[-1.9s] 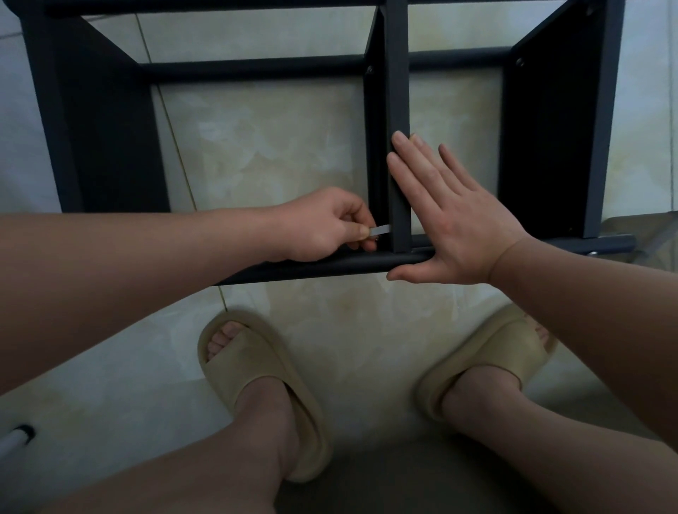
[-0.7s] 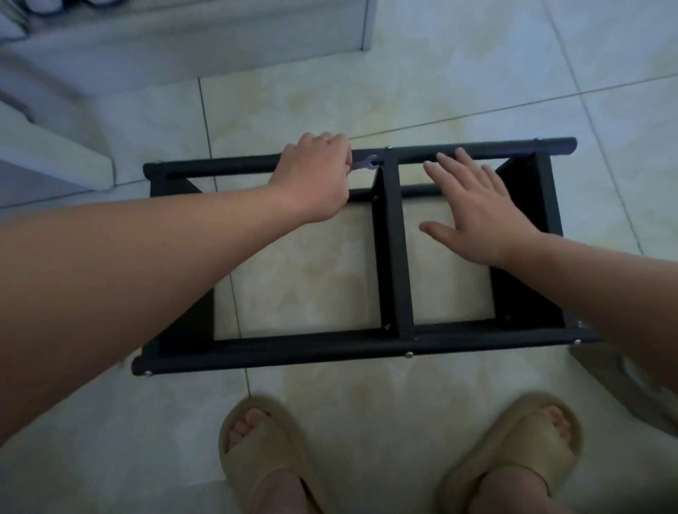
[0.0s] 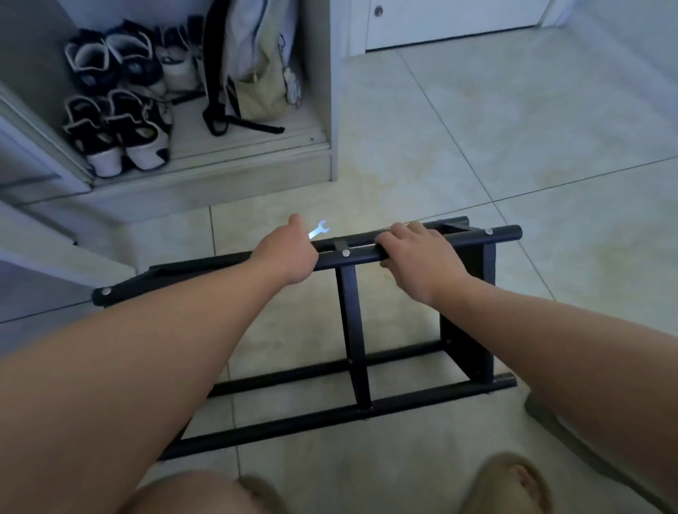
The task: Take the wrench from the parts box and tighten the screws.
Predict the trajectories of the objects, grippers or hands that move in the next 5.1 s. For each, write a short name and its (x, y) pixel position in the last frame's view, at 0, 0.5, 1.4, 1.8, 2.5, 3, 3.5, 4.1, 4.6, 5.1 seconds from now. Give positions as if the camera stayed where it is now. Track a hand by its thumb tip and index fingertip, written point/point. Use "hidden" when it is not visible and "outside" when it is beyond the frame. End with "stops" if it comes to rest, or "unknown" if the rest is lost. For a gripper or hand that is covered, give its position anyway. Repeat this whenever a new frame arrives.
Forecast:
black metal shelf rack: (347, 323) (360, 377) (389, 484) (383, 461) (382, 445) stops
small silver wrench: (318, 230) (337, 364) (365, 457) (366, 460) (383, 449) (387, 446) (386, 443) (386, 460) (385, 477) (388, 483)
left hand: (296, 244)/(296, 238) (308, 381)/(310, 374) (340, 471)/(345, 468) (340, 468)/(353, 476) (381, 437)/(382, 431) (382, 429)/(385, 432) (378, 428)/(382, 435) (371, 443)/(382, 457) (368, 471)/(378, 484) (372, 483)/(383, 495)
right hand: (381, 256)/(381, 244) (417, 417)/(416, 391) outside/(403, 412) outside/(393, 395) outside/(391, 394) stops

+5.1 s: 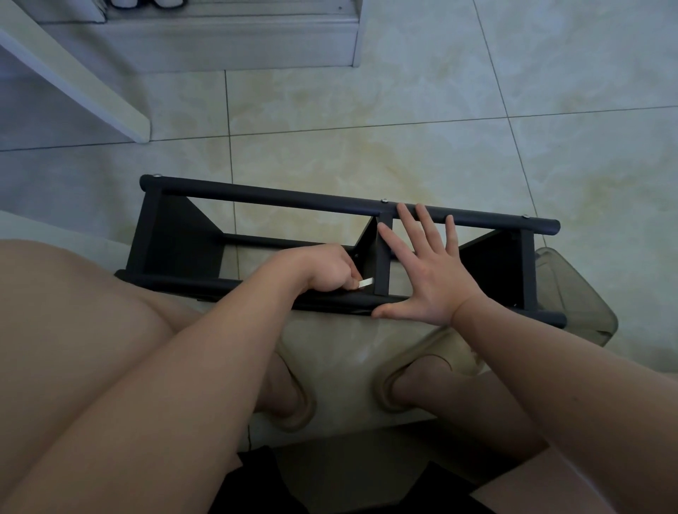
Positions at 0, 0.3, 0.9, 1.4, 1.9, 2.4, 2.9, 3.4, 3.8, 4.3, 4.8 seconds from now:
small silver wrench: (366, 283) (363, 273) (365, 254) (365, 261) (369, 263) (368, 267) (366, 272) (364, 277) (365, 282) (366, 270) (367, 253)
left hand: (353, 285)/(361, 287) (351, 273)/(362, 273) (366, 243)/(366, 243) (363, 243)/(365, 247) (365, 253)/(369, 260) (358, 255)/(368, 263) (352, 262)/(362, 269) (349, 275)/(360, 282) (351, 283)/(363, 286) (357, 265)/(364, 266) (360, 238)/(365, 243)

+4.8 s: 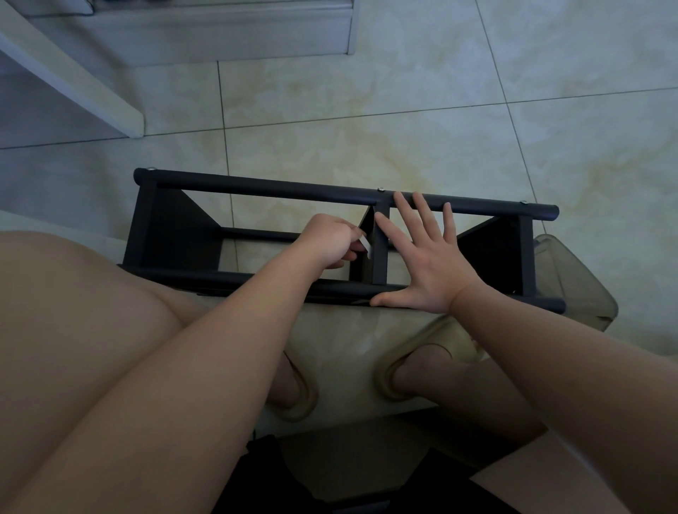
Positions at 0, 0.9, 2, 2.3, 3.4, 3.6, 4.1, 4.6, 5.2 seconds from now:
small silver wrench: (364, 243) (366, 256) (362, 271) (360, 267) (368, 243) (363, 252) (367, 248) (366, 255) (362, 263)
left hand: (357, 228)/(362, 233) (357, 246)/(364, 254) (344, 276)/(357, 280) (342, 268)/(354, 274) (363, 231)/(366, 236) (360, 234)/(363, 241) (365, 236)/(366, 244) (359, 242)/(365, 251) (347, 256)/(353, 262)

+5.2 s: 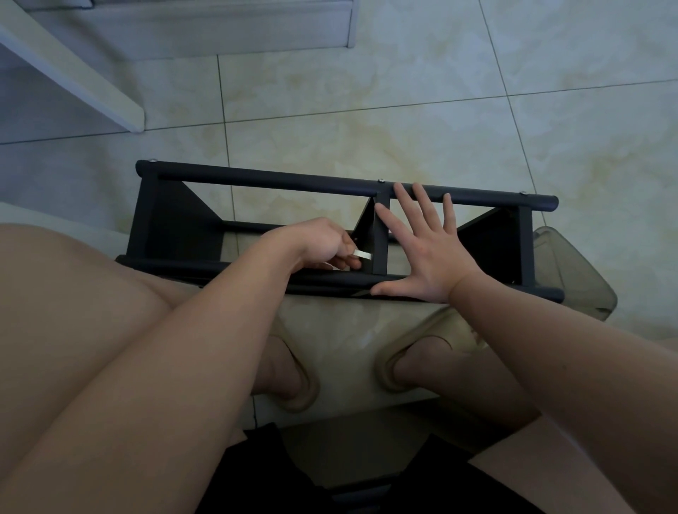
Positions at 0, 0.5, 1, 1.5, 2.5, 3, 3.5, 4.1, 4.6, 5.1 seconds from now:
black metal shelf rack: (366, 233) (364, 234) (364, 236) (368, 241) (357, 178) (355, 169) stops
small silver wrench: (362, 254) (362, 262) (359, 188) (345, 172) (337, 218) (335, 201) (346, 211) (354, 205) stops
left hand: (348, 248)/(353, 253) (349, 263)/(355, 267) (327, 182)/(330, 194) (320, 175)/(320, 194) (318, 213)/(317, 220) (322, 194)/(322, 200) (334, 213)/(337, 209) (355, 195)/(356, 199) stops
right hand: (368, 287)/(378, 204) (368, 287)/(379, 204) (376, 222)/(386, 175) (414, 197)/(419, 193) (392, 241)/(393, 231) (353, 240)/(365, 181) (353, 233)/(365, 182) (354, 233)/(367, 182) (354, 233)/(363, 185) (353, 232)/(362, 186)

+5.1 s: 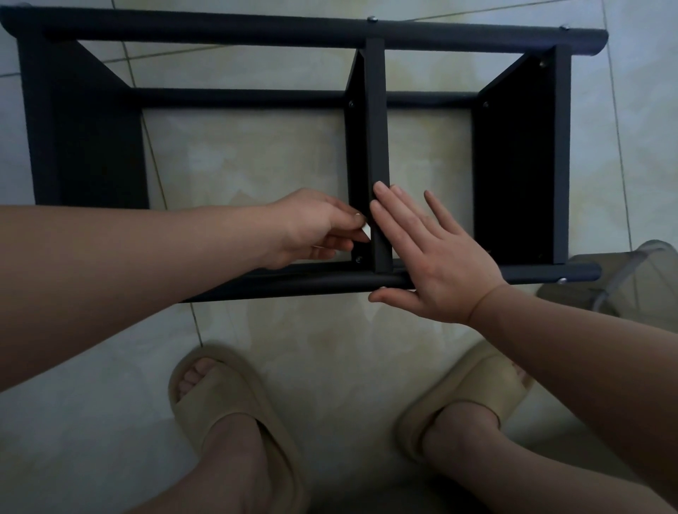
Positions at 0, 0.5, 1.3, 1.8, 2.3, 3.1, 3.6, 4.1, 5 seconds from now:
small silver wrench: (366, 229) (363, 232) (360, 249) (360, 254) (362, 246) (364, 216) (365, 225) (364, 229) (361, 239)
left hand: (363, 218)/(366, 221) (355, 221)/(359, 228) (347, 250)/(354, 255) (344, 261)/(349, 264) (350, 240)/(355, 236) (360, 205)/(365, 208) (362, 213)/(366, 217) (358, 216)/(363, 221) (350, 231)/(356, 237)

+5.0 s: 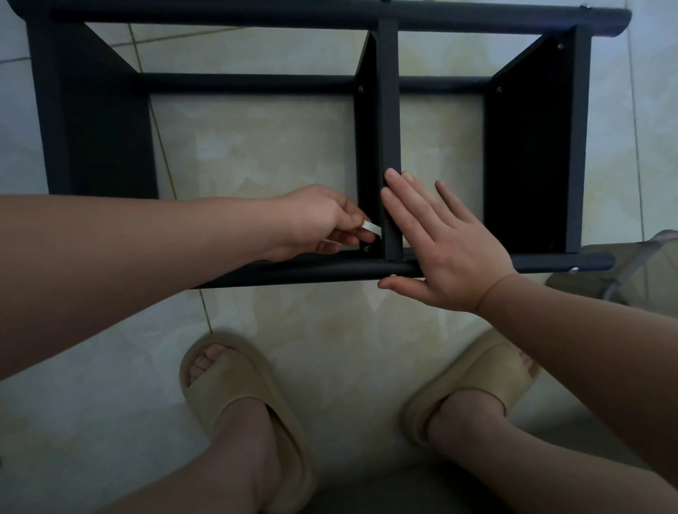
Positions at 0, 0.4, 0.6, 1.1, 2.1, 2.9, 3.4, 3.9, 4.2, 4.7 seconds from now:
small silver wrench: (371, 227) (367, 235) (367, 240) (366, 236) (372, 206) (375, 212) (374, 219) (369, 228) (367, 233) (369, 244)
left hand: (359, 219)/(366, 225) (353, 235)/(360, 242) (352, 242)/(360, 248) (351, 244)/(356, 244) (367, 195)/(372, 196) (375, 200)/(377, 208) (369, 206)/(374, 214) (355, 221)/(359, 226) (352, 231)/(357, 238) (354, 249)/(356, 256)

